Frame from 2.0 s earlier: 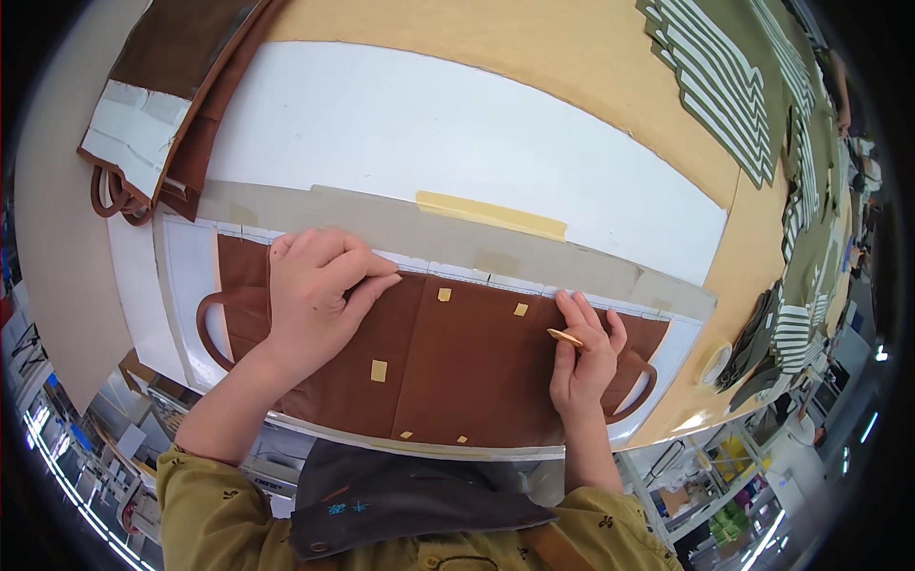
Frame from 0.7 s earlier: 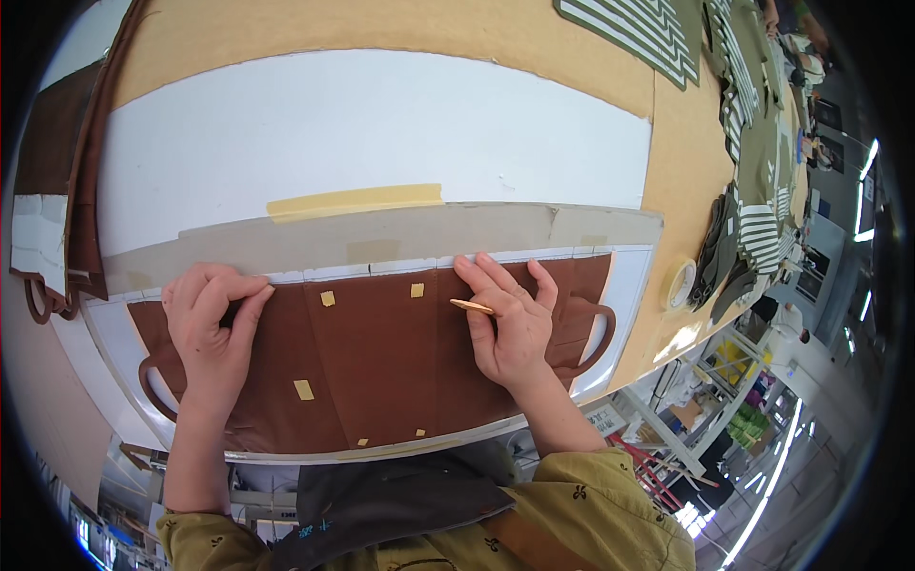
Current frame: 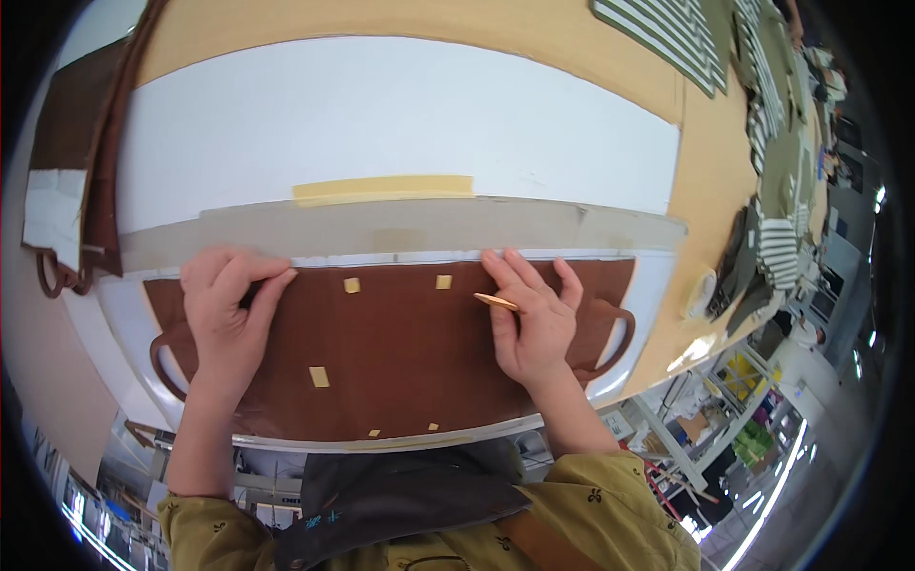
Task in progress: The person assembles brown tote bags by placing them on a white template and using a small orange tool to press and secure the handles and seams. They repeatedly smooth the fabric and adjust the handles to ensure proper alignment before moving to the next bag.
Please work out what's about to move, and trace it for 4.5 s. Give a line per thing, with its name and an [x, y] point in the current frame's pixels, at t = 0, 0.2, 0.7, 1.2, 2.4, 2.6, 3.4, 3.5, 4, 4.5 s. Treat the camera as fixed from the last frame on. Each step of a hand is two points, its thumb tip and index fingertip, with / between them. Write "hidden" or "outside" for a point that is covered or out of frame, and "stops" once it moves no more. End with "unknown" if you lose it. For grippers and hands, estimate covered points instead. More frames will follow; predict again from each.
small flat orange chalk tool: [496, 301] [507, 302] [508, 301] [498, 301] [426, 270] [424, 269] [460, 282] [467, 303] [442, 381] [444, 373]
left hand: [282, 274]/[274, 268] [294, 273]/[286, 270] [290, 275]/[284, 270] [331, 342]/[351, 308] [328, 331]/[355, 304] [328, 333]/[355, 304] [325, 328]/[358, 304] [325, 328]/[358, 305] [320, 310]/[353, 287] [330, 394]/[359, 382]
right hand: [494, 296]/[496, 294] [503, 297]/[506, 293] [506, 300]/[506, 293] [497, 296]/[500, 296] [422, 274]/[432, 244] [420, 272]/[432, 241] [452, 290]/[470, 256] [459, 310]/[482, 275] [442, 386]/[453, 365] [438, 379]/[447, 357]

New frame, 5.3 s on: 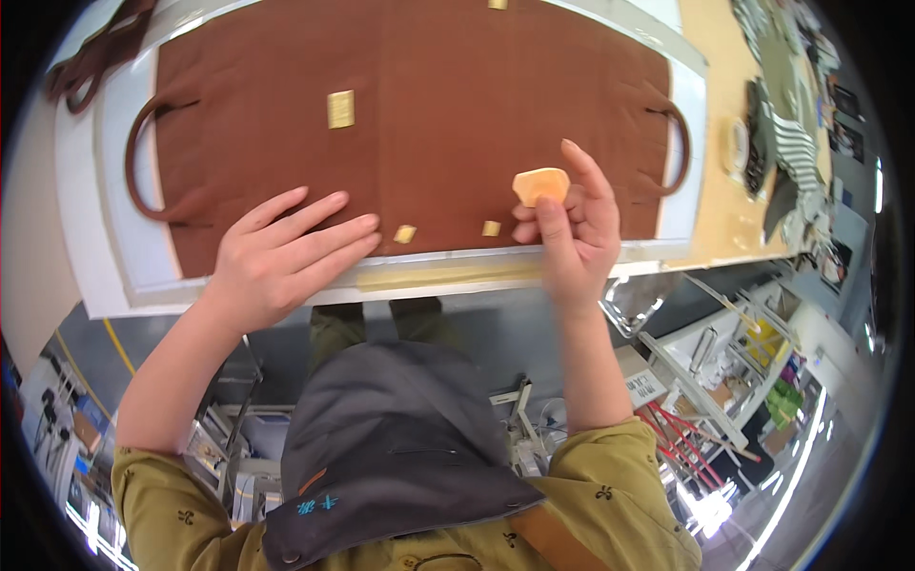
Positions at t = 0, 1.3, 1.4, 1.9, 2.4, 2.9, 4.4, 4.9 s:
small flat orange chalk tool: [542, 186] [542, 262] [541, 262] [551, 265] [546, 265] [529, 270] [552, 268] [552, 269]
left hand: [331, 260]/[364, 236] [334, 258]/[355, 233] [333, 258]/[354, 234] [337, 259]/[361, 237] [343, 262]/[356, 239] [359, 287]/[378, 235] [359, 289]/[389, 233] [354, 262]/[386, 238]
right hand: [543, 200]/[554, 151] [534, 260]/[544, 259] [535, 259]/[544, 259] [545, 259]/[551, 259] [541, 261]/[547, 261] [530, 268]/[539, 266] [546, 261]/[553, 262] [545, 263]/[553, 263]

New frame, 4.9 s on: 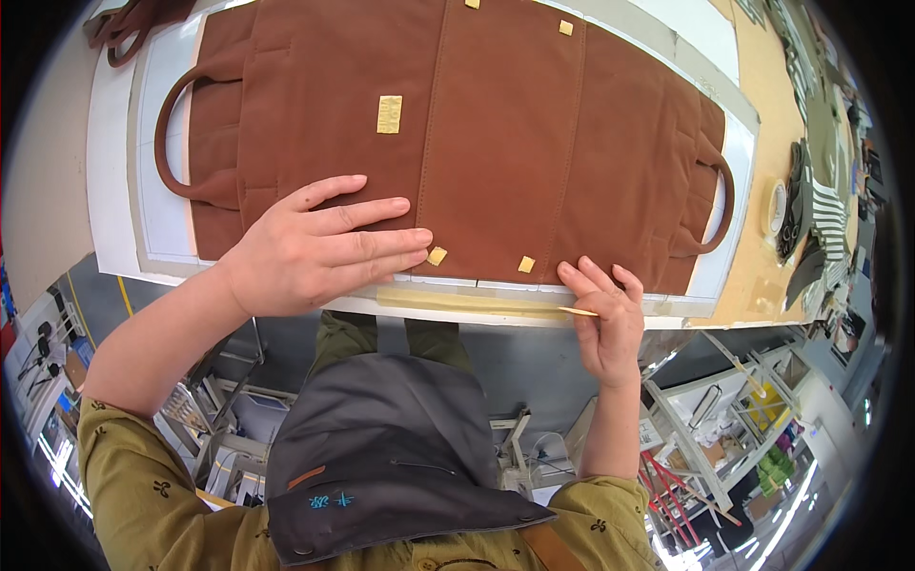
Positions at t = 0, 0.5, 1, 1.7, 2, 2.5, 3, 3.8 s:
small flat orange chalk tool: [578, 311] [574, 313] [562, 313] [500, 291] [492, 299] [490, 297] [489, 297] [519, 327]
left hand: [378, 272]/[415, 254] [372, 264]/[406, 253] [362, 270]/[403, 254] [373, 280]/[425, 270] stops
right hand: [572, 305]/[580, 306] [569, 305]/[579, 311] [560, 308]/[571, 311] [486, 301]/[511, 274] [485, 303]/[506, 276] [486, 296]/[504, 271] [486, 297]/[503, 274] [517, 327]/[567, 293]

